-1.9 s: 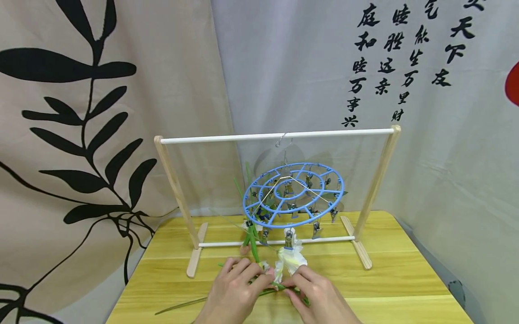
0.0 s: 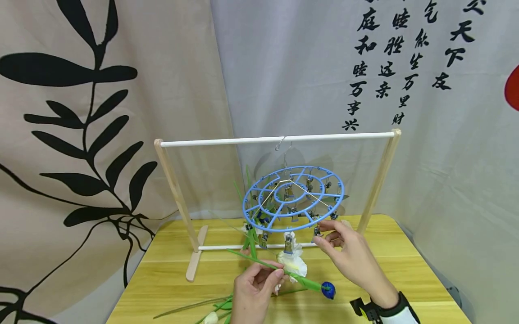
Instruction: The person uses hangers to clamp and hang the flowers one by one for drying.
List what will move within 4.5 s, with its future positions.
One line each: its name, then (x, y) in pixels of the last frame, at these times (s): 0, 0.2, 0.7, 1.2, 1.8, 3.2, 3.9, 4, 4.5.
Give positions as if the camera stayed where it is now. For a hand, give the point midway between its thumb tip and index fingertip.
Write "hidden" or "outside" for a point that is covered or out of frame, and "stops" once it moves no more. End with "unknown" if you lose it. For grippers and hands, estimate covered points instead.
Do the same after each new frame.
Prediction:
dark blue tulip: (290, 274) (292, 274) (291, 269) (286, 265) (280, 264) (260, 252) (240, 241) (238, 239) (237, 237)
cream white tulip: (225, 311) (225, 311) (225, 311) (225, 311) (225, 311) (225, 311) (225, 311) (225, 311) (249, 292)
left hand: (280, 269) (281, 267) (279, 261) (274, 258) (270, 255) (248, 244) (227, 233) stops
right hand: (314, 231) (309, 232) (300, 245) (288, 247) (279, 249) (290, 261) (295, 281) (292, 286) (279, 293)

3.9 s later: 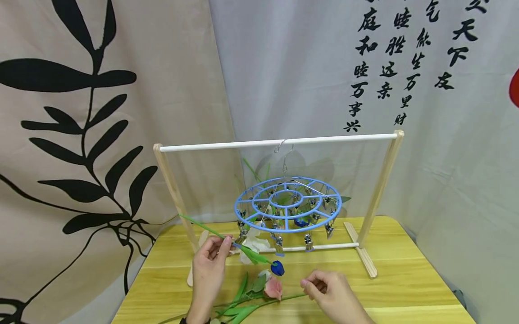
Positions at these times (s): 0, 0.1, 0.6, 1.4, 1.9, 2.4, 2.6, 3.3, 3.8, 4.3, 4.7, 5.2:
cream white tulip: (253, 307) (253, 307) (252, 308) (252, 310) (252, 306) (253, 295) (255, 296) (256, 295) (253, 281) (242, 280) stops
left hand: (228, 237) (224, 237) (224, 236) (233, 240) (238, 253) (250, 298) (253, 300) (250, 300) (243, 293) (240, 286) stops
right hand: (298, 286) (294, 291) (282, 298) (286, 306) (289, 302) (292, 295) (292, 293) (293, 283) (324, 245) (317, 232) (314, 237) (305, 247)

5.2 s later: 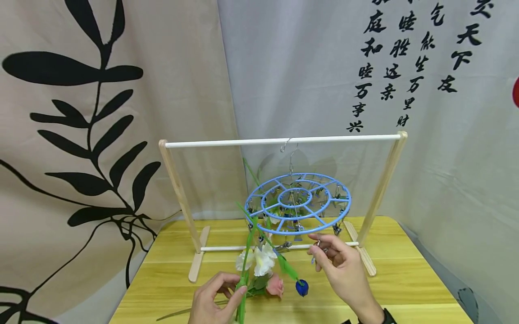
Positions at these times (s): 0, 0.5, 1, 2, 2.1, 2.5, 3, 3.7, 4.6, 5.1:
cream white tulip: (244, 274) (243, 273) (245, 264) (255, 256) (255, 256) (261, 255) stops
round blue clip hanger: (295, 199) (293, 201) (284, 198) (285, 197) stops
left hand: (242, 283) (245, 277) (247, 266) (254, 259) (256, 260) (262, 258) (265, 258) (269, 261) (270, 260) (269, 257)
right hand: (307, 245) (284, 253) (259, 245) (258, 243) (259, 242) (266, 240) (272, 239) (270, 241) stops

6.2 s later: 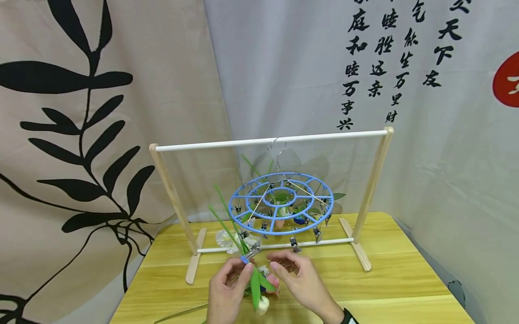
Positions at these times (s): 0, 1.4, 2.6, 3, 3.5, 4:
cream white tulip: (245, 259) (210, 252) (220, 250) (229, 250) (239, 251) (260, 246)
pink rose: (272, 282) (239, 296) (231, 304) (245, 307) (270, 297) (278, 291)
round blue clip hanger: (280, 198) (263, 200) (264, 198) (264, 198) (266, 196) (267, 195)
left hand: (251, 264) (214, 256) (223, 253) (232, 253) (242, 254) (241, 259)
right hand: (266, 260) (261, 281) (245, 298) (264, 293) (285, 285) (301, 281)

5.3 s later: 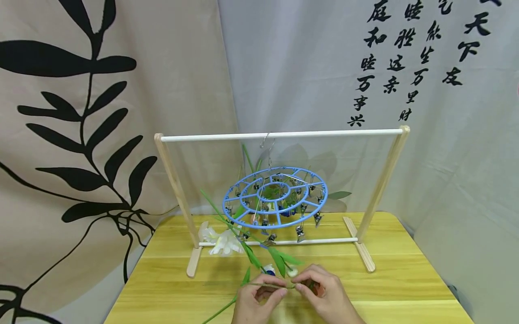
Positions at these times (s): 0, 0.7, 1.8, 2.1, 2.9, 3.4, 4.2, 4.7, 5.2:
pink rose: (285, 287) (286, 280) (278, 269) (278, 266) (280, 261) (278, 257) (279, 252) stops
left hand: (283, 286) (282, 279) (280, 269) (281, 265) (280, 256) (275, 251) stops
right hand: (291, 283) (294, 281) (292, 232) (288, 237) (286, 239) (290, 238) (287, 241) (285, 243) (282, 242)

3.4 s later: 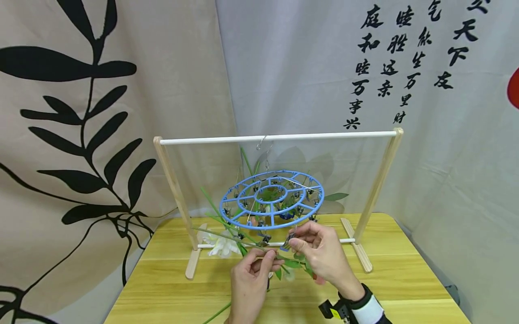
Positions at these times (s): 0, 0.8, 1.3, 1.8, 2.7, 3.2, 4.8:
pink rose: (276, 257) (276, 253) (273, 249) (274, 252) (275, 250) (290, 244) (290, 244)
left hand: (273, 252) (275, 249) (275, 248) (275, 249) (272, 251) (262, 266) unknown
right hand: (286, 239) (284, 241) (282, 243) (279, 242) (284, 240) (300, 240) (278, 307)

